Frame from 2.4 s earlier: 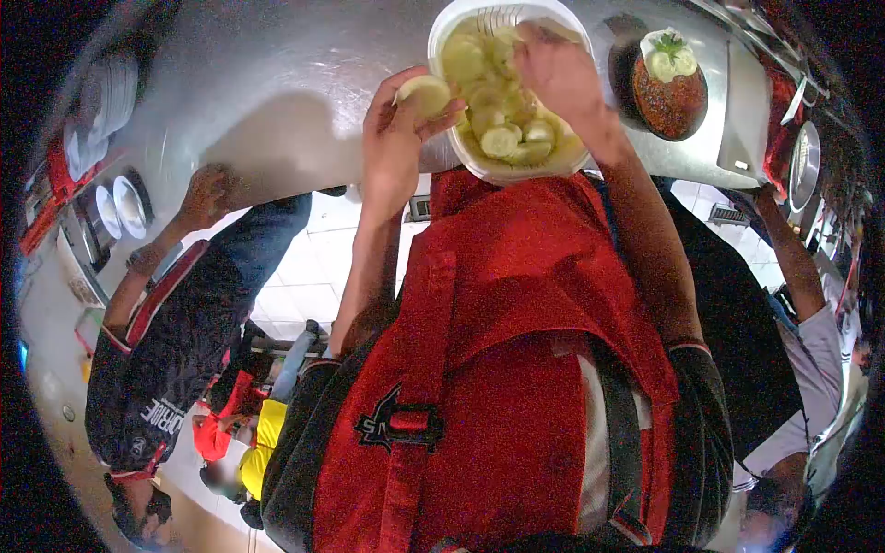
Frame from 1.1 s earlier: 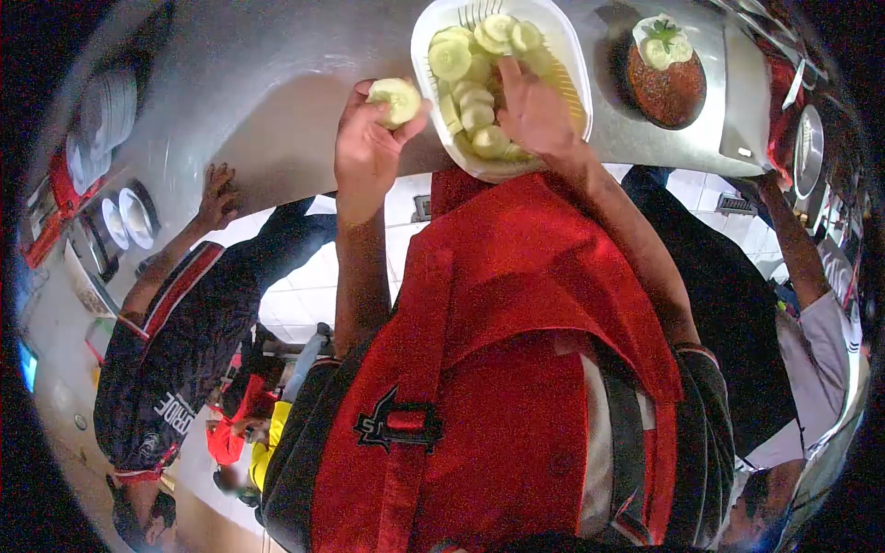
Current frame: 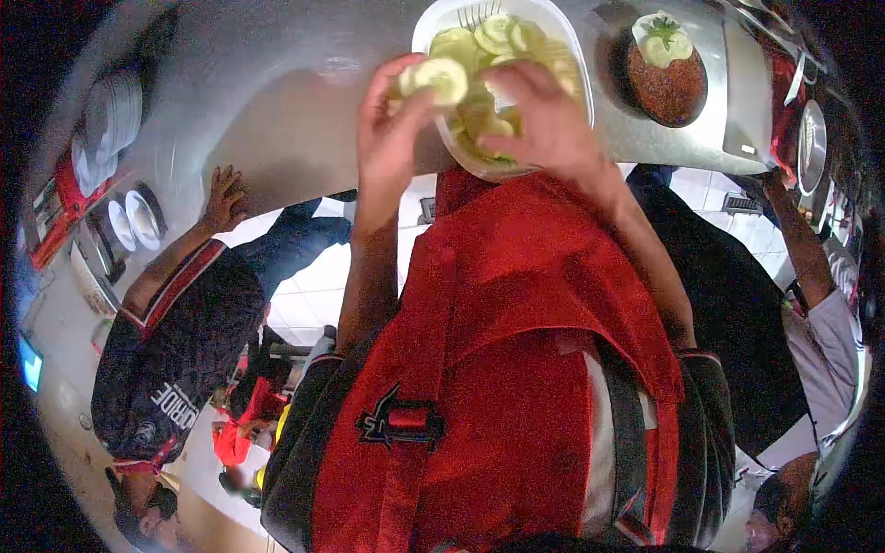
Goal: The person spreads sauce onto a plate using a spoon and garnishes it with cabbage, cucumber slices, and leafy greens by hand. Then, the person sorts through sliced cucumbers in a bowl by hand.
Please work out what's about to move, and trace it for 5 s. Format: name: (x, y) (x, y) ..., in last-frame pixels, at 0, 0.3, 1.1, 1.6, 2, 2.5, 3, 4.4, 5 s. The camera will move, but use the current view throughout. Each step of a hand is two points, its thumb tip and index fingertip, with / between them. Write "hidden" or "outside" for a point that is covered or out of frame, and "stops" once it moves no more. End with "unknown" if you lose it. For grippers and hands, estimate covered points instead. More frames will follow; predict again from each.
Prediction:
stack of cucumber slices: (436, 82) (390, 80) (390, 88) (397, 82) (411, 75) (416, 79) (423, 79) (403, 65) (395, 72)
pale cucumber slice: hidden hidden (496, 29) (530, 51) (577, 65) (595, 86) (607, 89) hidden hidden
left hand: (433, 90)/(425, 59) (380, 87)/(373, 60) (381, 96)/(373, 70) (387, 90)/(380, 65) (399, 85)/(394, 56) (383, 86)/(393, 56) (386, 86)/(413, 52) (394, 66)/(384, 46) (388, 72)/(375, 54)
right hand: (484, 125)/(492, 78) (504, 98)/(483, 71) (480, 57)/(484, 31) (552, 59)/(540, 37) (593, 77)/(566, 52) (606, 92)/(599, 63) (620, 94)/(611, 66) (494, 133)/(495, 93) (549, 109)/(538, 84)

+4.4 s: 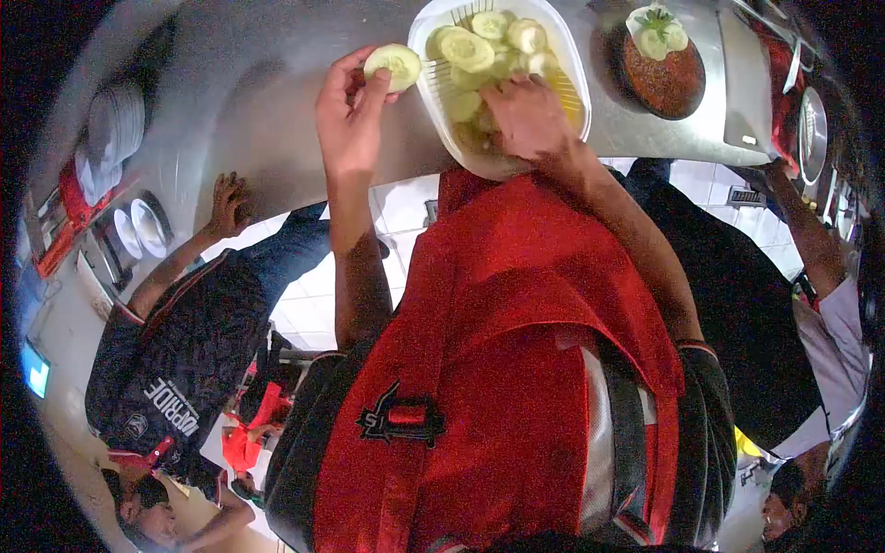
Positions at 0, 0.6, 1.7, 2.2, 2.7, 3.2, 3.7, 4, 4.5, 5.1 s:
stack of cucumber slices: (393, 68) (386, 75) (380, 76) (442, 81) (396, 108) (394, 98) (454, 76) (375, 107) (382, 103) (385, 111)
left hand: (384, 70)/(374, 50) (379, 76)/(366, 59) (369, 77)/(358, 61) (436, 88)/(424, 68) (386, 107)/(382, 91) (387, 97)/(381, 80) (436, 85)/(444, 65) (369, 98)/(374, 90) (373, 94)/(377, 87) (373, 101)/(382, 92)
right hand: (490, 132)/(489, 92) (543, 106)/(530, 81) (499, 76)/(488, 63) (530, 80)/(533, 70) (451, 59)/(457, 22) (465, 57)/(462, 31) (471, 88)/(473, 68) (479, 97)/(473, 64) (504, 78)/(512, 32) (457, 70)/(449, 49)

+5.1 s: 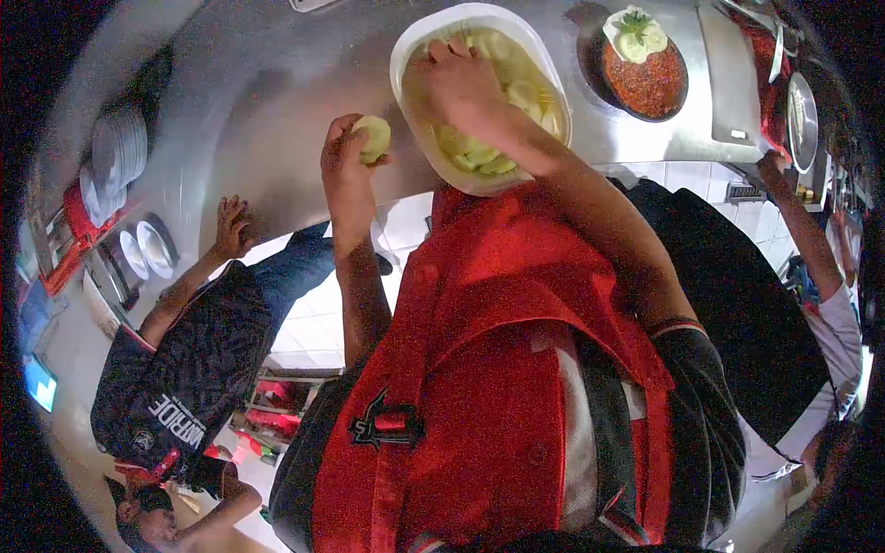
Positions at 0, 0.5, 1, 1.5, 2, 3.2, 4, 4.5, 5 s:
stack of cucumber slices: (369, 138) (422, 87) (378, 116) (372, 120) (388, 120) (384, 143) (372, 139) (366, 136) (374, 140)
pale cucumber slice: hidden hidden hidden hidden (491, 122) (419, 143) (406, 134) (399, 132) (402, 141)
left hand: (357, 130)/(366, 119) (402, 80)/(418, 67) (369, 104)/(381, 96) (360, 105)/(367, 100) (377, 105)/(386, 101) (416, 141)/(402, 120) (403, 133)/(387, 113) (393, 131)/(380, 113) (399, 143)/(388, 120)
right hand: (438, 91)/(430, 71) (444, 84)/(441, 54) (466, 146)/(458, 105) (481, 156)/(480, 129) (499, 124)/(504, 102) (520, 104)/(506, 71) (456, 143)/(448, 114) (502, 84)/(499, 66) (539, 136)/(554, 113)

